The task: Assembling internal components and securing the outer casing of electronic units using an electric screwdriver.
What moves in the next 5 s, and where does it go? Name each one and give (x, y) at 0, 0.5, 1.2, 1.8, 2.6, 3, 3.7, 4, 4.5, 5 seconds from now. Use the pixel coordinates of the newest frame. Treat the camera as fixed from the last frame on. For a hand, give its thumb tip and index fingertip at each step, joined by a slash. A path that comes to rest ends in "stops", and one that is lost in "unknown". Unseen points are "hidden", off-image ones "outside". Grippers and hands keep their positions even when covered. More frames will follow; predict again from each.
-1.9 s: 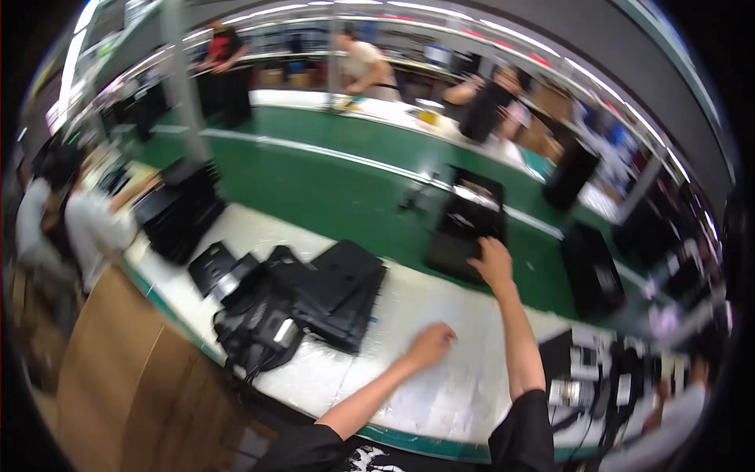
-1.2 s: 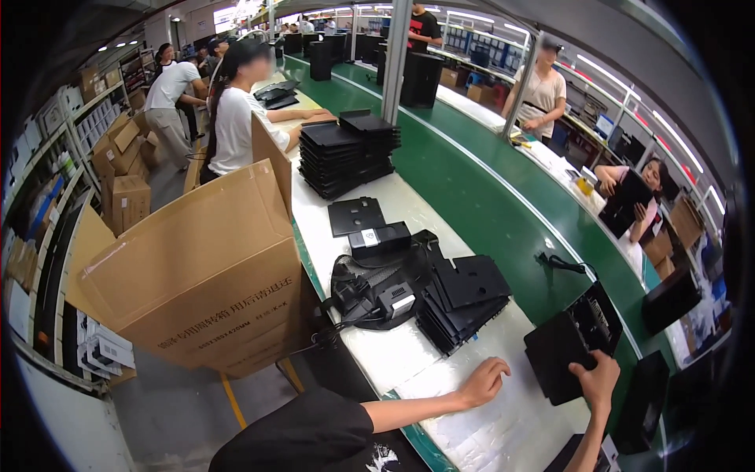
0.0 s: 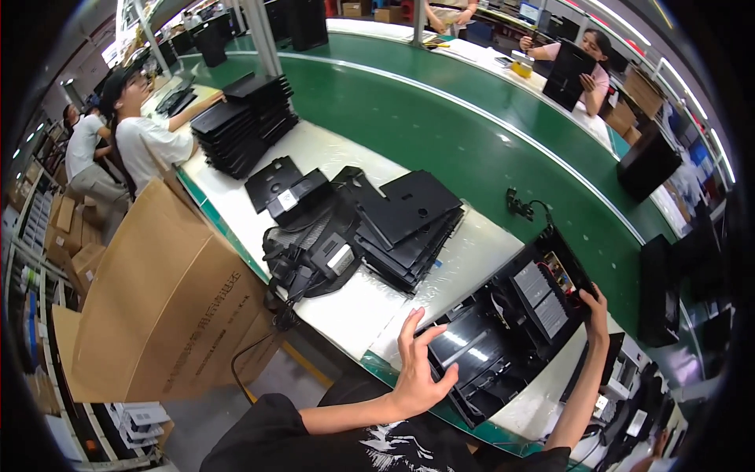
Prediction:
black open casing with heat sinks and cord: (507, 327) (498, 340) (516, 336) (527, 343) (518, 344) (517, 332) (516, 305) (515, 304) (517, 305) (524, 307)
left hand: (453, 361)/(442, 326) (418, 338)/(419, 309) (496, 260)/(516, 248) (509, 247)/(534, 239) (527, 252)/(530, 233) (544, 246)/(547, 232) (534, 349)/(556, 346) (489, 402)/(500, 393) (492, 400)/(503, 389) (500, 398)/(514, 385)
right hand: (583, 290)/(579, 283) (593, 334)/(588, 329) (585, 385)/(577, 377) (570, 424)/(568, 415) (584, 388)/(586, 375) (573, 395)/(573, 384) (524, 411)/(518, 407) (543, 400)/(532, 397) (565, 390)/(550, 414) (532, 358)/(541, 369)

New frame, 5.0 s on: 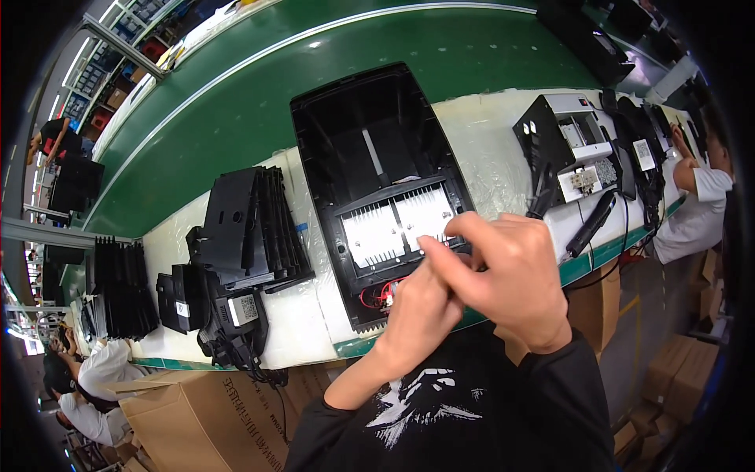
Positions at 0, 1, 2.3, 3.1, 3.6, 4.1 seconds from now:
black open casing with heat sinks and cord: (383, 198) (386, 199) (382, 198) (385, 199) (412, 203) (415, 208)
left hand: (467, 290)/(465, 268) (478, 299)/(497, 271) (467, 282)/(467, 270) (453, 284)/(461, 267) (369, 266)/(330, 222) (249, 219)/(198, 199)
right hand: (438, 248)/(462, 248) (528, 333)/(518, 335) (494, 271)/(500, 279) (492, 267)/(492, 273) (523, 263)/(510, 261) (532, 261)/(523, 252)

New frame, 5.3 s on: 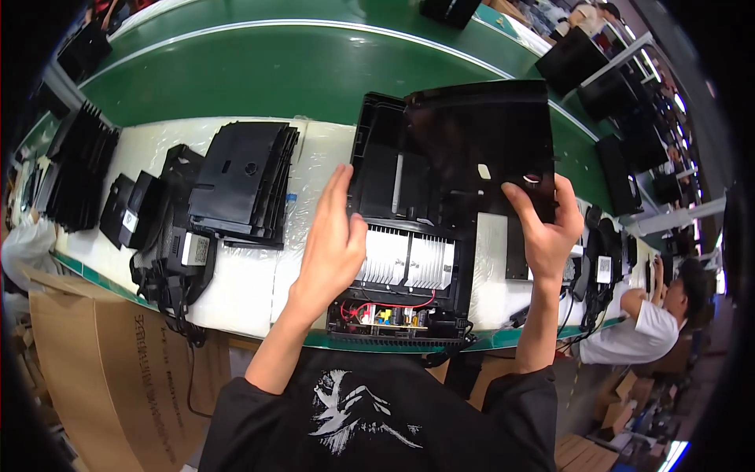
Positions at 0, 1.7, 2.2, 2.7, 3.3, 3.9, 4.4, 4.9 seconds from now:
black open casing with heat sinks and cord: (407, 230) (409, 226) (402, 226) (404, 225) (407, 228) (391, 224) stops
black plastic divider panel: (484, 147) (404, 185) (403, 196) (405, 203) (427, 204) stops
black electric screwdriver: (521, 315) (521, 315) (521, 315) (521, 315) (521, 315) (537, 307) (634, 357) (640, 299)
left hand: (350, 216)/(346, 170) (343, 218)/(343, 176) (341, 219)/(339, 177) (343, 220)/(345, 177) (347, 220)/(364, 187) (345, 219)/(364, 190) (340, 235)/(335, 179) (344, 274)/(335, 201)
right hand: (507, 191)/(525, 181) (454, 199)/(461, 186) (431, 208)/(438, 197) (422, 213)/(419, 204) (555, 252)/(558, 244) (539, 300)/(543, 309) (651, 354)/(642, 334) (658, 317)/(635, 282)

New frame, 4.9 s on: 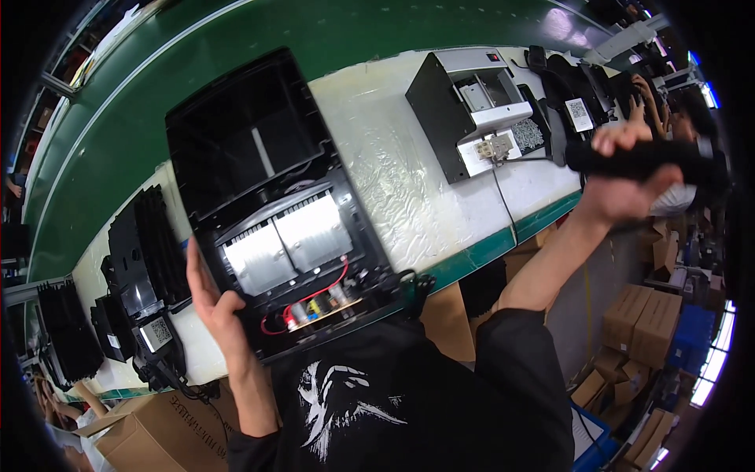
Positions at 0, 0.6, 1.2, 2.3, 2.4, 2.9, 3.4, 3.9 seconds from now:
black open casing with heat sinks and cord: (277, 203) (275, 217) (281, 216) (288, 216) (286, 217) (286, 217) (282, 217) (291, 214)
black electric screwdriver: (643, 162) (599, 213) (607, 410) (543, 360) (542, 356) (538, 342) (509, 361) (673, 305)
left hand: (237, 299)/(195, 237) (244, 288)/(206, 227) stops
right hand: (680, 183)/(625, 134) (688, 169)/(645, 134) outside outside/(595, 351) (501, 470)/(601, 346) (516, 455)/(569, 316) (574, 351)/(444, 359) (675, 403)/(708, 300)

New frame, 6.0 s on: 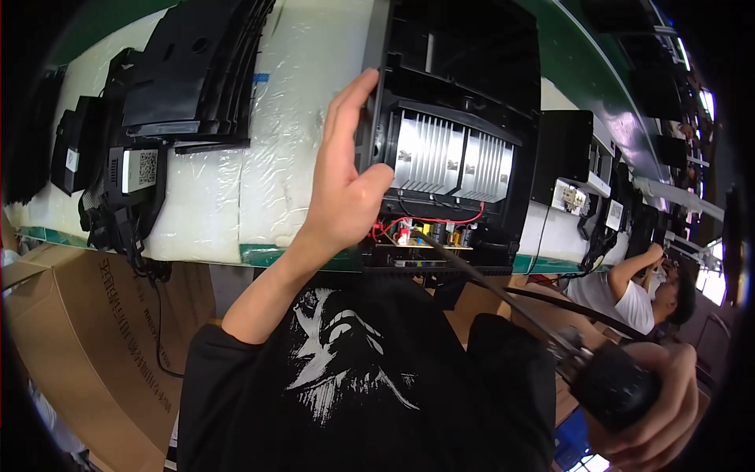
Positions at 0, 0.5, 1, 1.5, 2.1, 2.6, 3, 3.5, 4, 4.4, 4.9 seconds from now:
black open casing with heat sinks and cord: (454, 130) (448, 127) (445, 127) (441, 111) (424, 109) (442, 120) (402, 162) (398, 161) (389, 161) (397, 163) (409, 162)
black electric screwdriver: hidden (567, 364) (521, 355) (473, 364) (471, 357) (615, 384) (647, 328) (640, 310) (655, 274) (673, 184) (692, 317)
left hand: (372, 166)/(373, 82) (373, 167)/(375, 81) (373, 168)/(375, 82) (378, 164)/(388, 81) (377, 168)/(392, 90) (366, 182)/(365, 88) (288, 231)/(291, 127) (295, 208)/(293, 103) (292, 215)/(285, 103) (294, 211)/(294, 101) (304, 217)/(326, 122)

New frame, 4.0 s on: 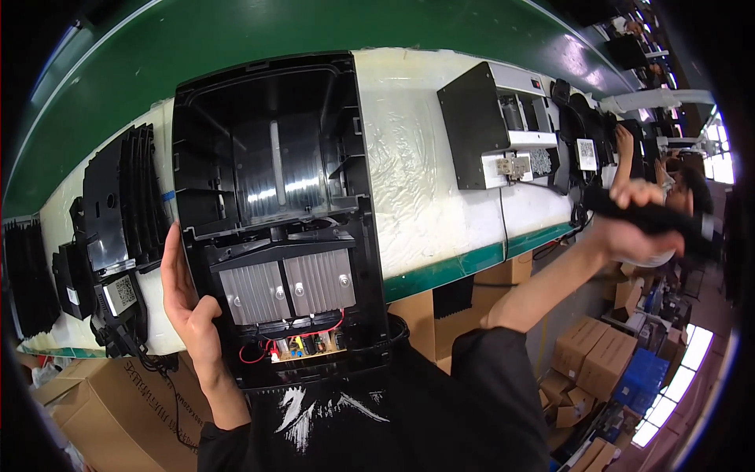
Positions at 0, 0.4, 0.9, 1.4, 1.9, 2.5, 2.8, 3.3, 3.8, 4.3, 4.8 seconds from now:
black electric screwdriver: (649, 221) (632, 97) (705, 280) (663, 261) (544, 208) (508, 226) (498, 217) (596, 286) (659, 291) (652, 167) (628, 134)
left hand: (214, 307)/(176, 224) (213, 304)/(179, 222) (224, 305)/(204, 230) (226, 305)/(213, 247) (225, 308)/(214, 253) (223, 311)/(212, 257) (224, 309)/(209, 253) (222, 311)/(202, 247) (217, 312)/(193, 242) (219, 308)/(189, 236) (216, 305)/(183, 234)
right hand: (677, 258)/(646, 195) (654, 84)/(633, 81) unknown

